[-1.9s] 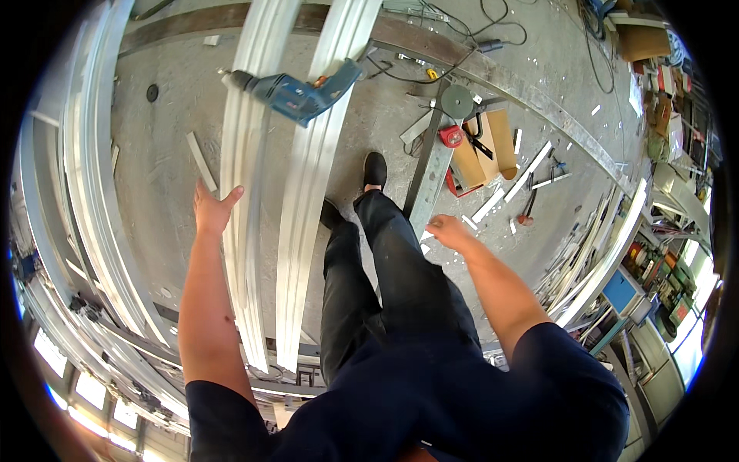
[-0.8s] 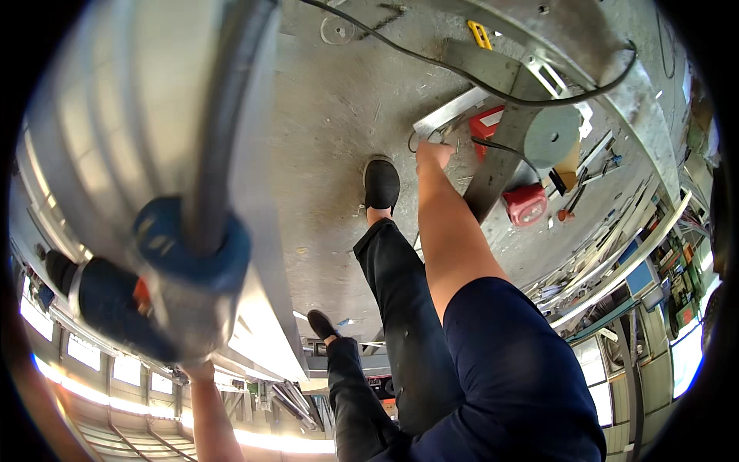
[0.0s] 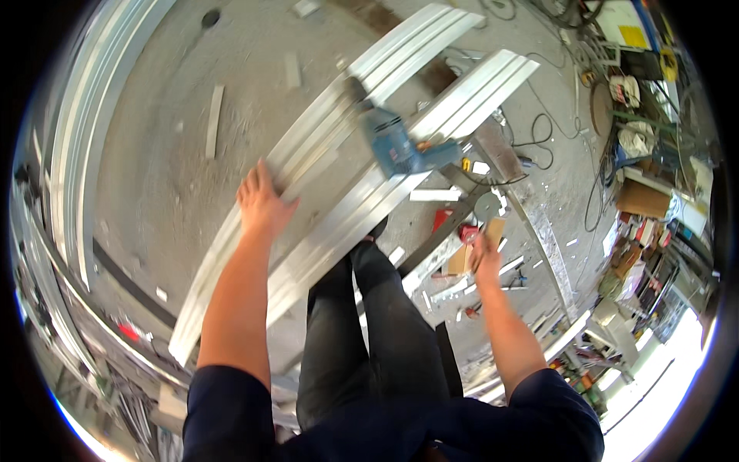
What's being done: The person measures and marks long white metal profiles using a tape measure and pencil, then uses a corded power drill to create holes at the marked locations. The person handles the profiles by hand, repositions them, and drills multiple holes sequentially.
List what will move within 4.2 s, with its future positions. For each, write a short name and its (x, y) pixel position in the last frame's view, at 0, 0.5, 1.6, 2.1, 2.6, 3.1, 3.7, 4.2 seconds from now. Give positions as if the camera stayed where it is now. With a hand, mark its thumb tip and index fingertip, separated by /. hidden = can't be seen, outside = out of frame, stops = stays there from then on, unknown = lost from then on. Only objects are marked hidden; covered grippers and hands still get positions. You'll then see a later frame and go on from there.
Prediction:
blue corded power drill: (390, 141) (390, 141) (380, 120) (378, 117) (377, 117) (396, 126) (317, 319) (239, 406)
metal snips with loop handles: (478, 245) (454, 62) (432, 51) stops
left hand: (291, 200)/(258, 159) (297, 195)/(263, 155) (317, 258)/(274, 244) (375, 368)/(377, 376) (329, 458)/(320, 457) (348, 372)/(326, 350) (309, 322)/(304, 308) (176, 326)/(199, 303)
right hand: (480, 233)/(473, 240) (449, 77)/(461, 62) (374, 136)/(397, 98) (373, 133)/(395, 99) (372, 131)/(394, 97) (381, 128)/(406, 90) (330, 275)/(327, 222) (289, 404)/(235, 319)

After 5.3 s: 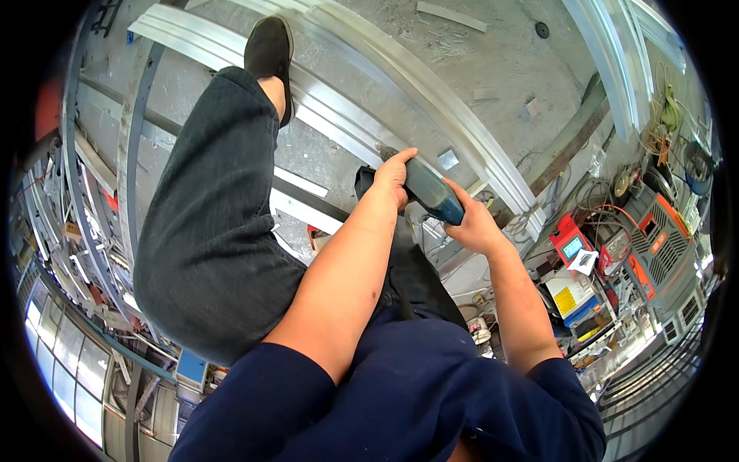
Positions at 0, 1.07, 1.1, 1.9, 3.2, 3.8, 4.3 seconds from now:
blue corded power drill: (427, 188) (402, 206) (402, 206) (404, 203) (395, 193) (385, 190) (426, 182)
left hand: (415, 146)/(418, 158) (398, 161)/(404, 173) (398, 161)/(403, 172) (398, 159)/(399, 169) (396, 145)/(397, 163) (392, 152)/(394, 167) (416, 144)/(417, 160)
right hand: (450, 228)/(445, 181) (426, 250)/(422, 197) (426, 250)/(422, 196) (425, 244)/(422, 193) (414, 234)/(417, 182) (403, 229)/(407, 176) (449, 220)/(443, 169)

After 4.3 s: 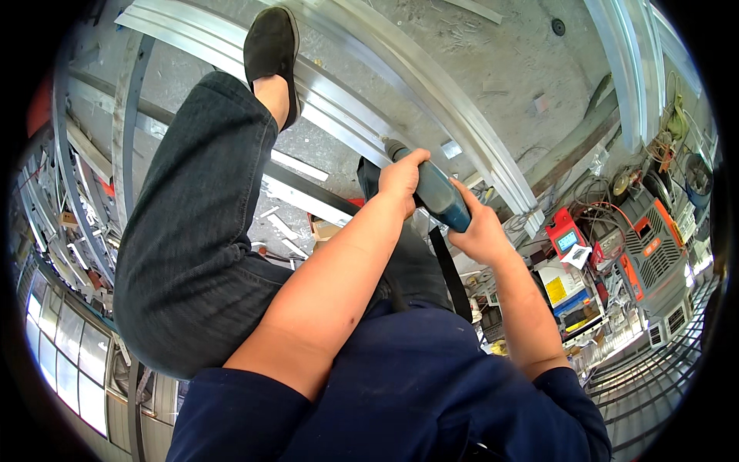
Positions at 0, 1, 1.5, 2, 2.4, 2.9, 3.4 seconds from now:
blue corded power drill: (434, 191) (449, 167) (447, 165) (451, 159) stops
left hand: (427, 151)/(426, 165) (428, 133)/(432, 152) (422, 130)/(429, 148) (420, 124)/(428, 145) stops
right hand: (455, 232)/(453, 180) (478, 202)/(459, 153) (475, 198)/(455, 149) (478, 188)/(455, 142) stops

